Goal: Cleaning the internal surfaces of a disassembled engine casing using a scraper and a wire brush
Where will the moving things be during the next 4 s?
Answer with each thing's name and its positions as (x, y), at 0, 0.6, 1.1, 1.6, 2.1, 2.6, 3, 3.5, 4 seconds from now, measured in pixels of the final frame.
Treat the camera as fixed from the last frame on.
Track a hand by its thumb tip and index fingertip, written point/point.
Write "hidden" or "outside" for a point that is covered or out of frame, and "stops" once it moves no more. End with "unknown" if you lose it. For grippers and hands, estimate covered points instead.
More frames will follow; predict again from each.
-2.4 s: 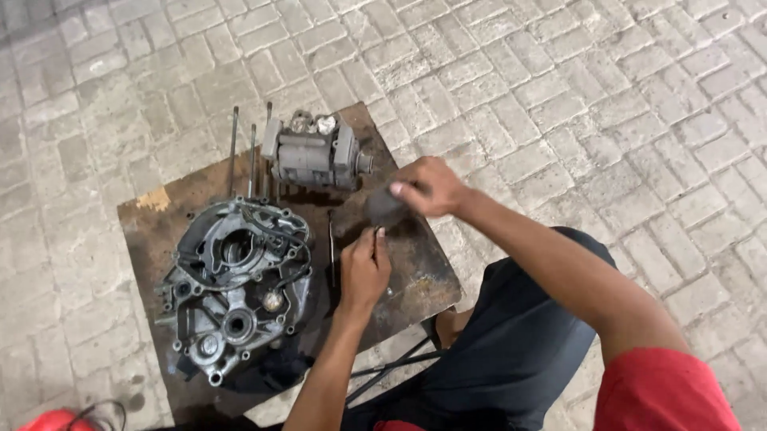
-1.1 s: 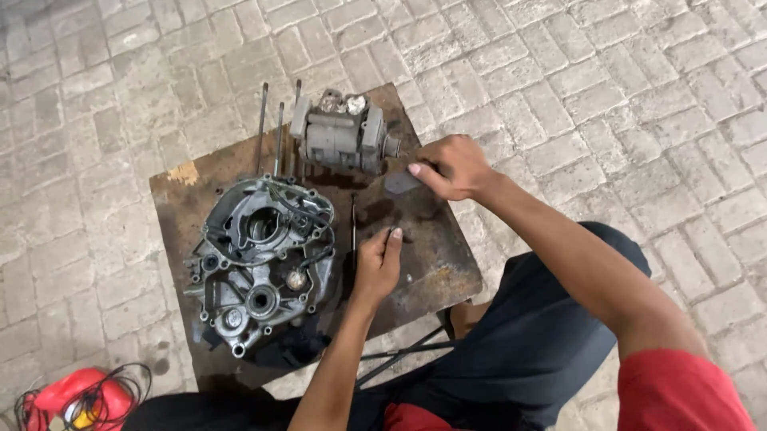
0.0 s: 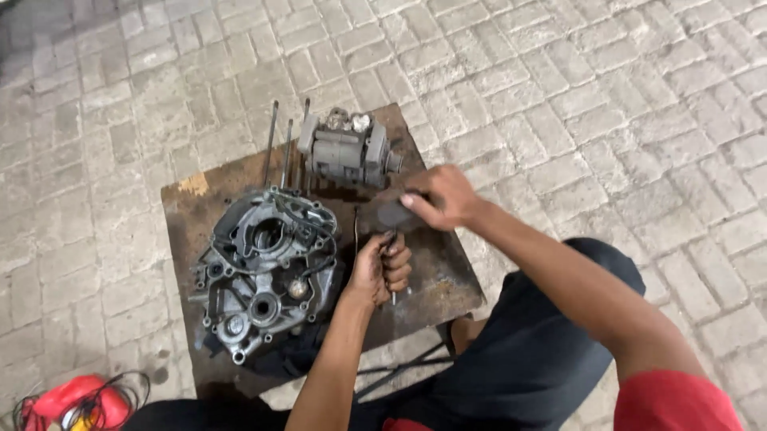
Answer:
black wire brush: (413, 206) (384, 198) (434, 192) (445, 188) (436, 191) (461, 189) (450, 171) (429, 184) (411, 187)
thin metal scraper: (391, 261) (401, 257) (417, 252) (410, 250) (409, 256) (408, 244) (413, 228) (405, 227) (406, 238)
left hand: (390, 230)/(389, 251) (395, 231)/(399, 252) (414, 226)/(413, 248) (412, 225)/(412, 245) (404, 228)/(407, 250) (400, 223)/(403, 243) (410, 219)/(423, 229) (402, 224)/(411, 236) (406, 216)/(415, 236)
right hand: (399, 199)/(422, 203) (377, 189)/(415, 205) (429, 175)/(450, 211) (440, 171)/(471, 198) (432, 170)/(467, 200) (453, 181)/(479, 197) (447, 158)/(464, 189) (428, 178)/(451, 182) (415, 175)/(436, 203)

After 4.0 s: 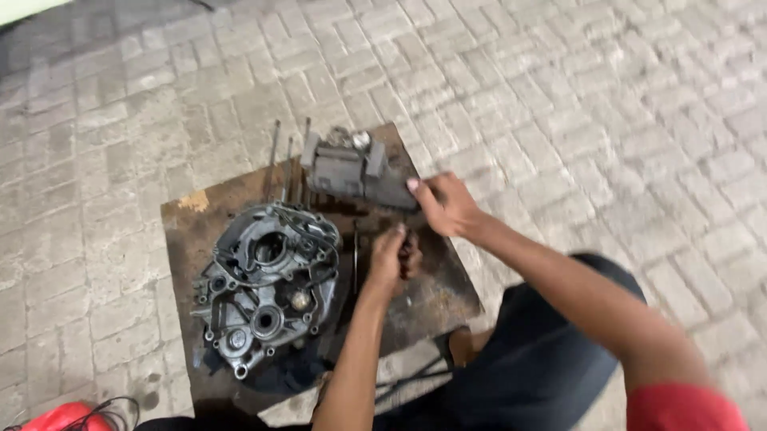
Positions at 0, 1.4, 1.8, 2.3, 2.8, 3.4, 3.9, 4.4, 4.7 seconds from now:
black wire brush: (410, 195) (405, 235) stops
thin metal scraper: (405, 245) (418, 295) (397, 283) (371, 295) (396, 284) (388, 281) (379, 287) stops
black sleeved cable: (304, 232) (304, 232) (304, 232) (304, 232) (304, 232) (299, 231) (283, 242) stops
left hand: (404, 224)/(413, 243) (393, 318)/(401, 293) (304, 291)/(290, 272) (319, 276)/(316, 271) (333, 263)/(325, 262) (316, 261)/(317, 235) (292, 244)/(286, 240) (286, 248)/(281, 246) (284, 246)/(283, 243)
right hand: (413, 183)/(433, 210) (416, 291)/(406, 278) (373, 279)/(373, 278) (341, 292)/(352, 293) (369, 282)/(381, 288) (363, 271)/(369, 275) (358, 275)/(369, 282) stops

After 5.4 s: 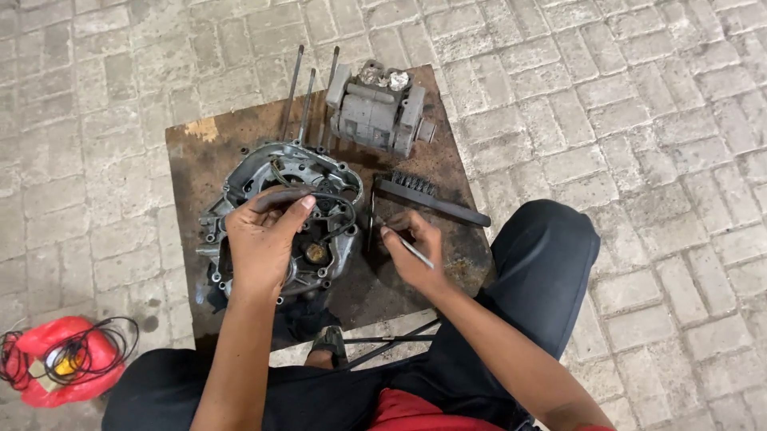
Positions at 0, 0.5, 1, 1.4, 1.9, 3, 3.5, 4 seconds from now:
thin metal scraper: (405, 243) (406, 243) (409, 244) (402, 250) (403, 251) (394, 257) (406, 255) (409, 219)
right hand: (385, 223)/(389, 234) (384, 219)/(395, 234) (388, 222)/(398, 233) (380, 230)/(392, 238) (383, 227)/(392, 239) (373, 240)/(381, 245) (376, 239)/(389, 242) (377, 211)/(383, 225)

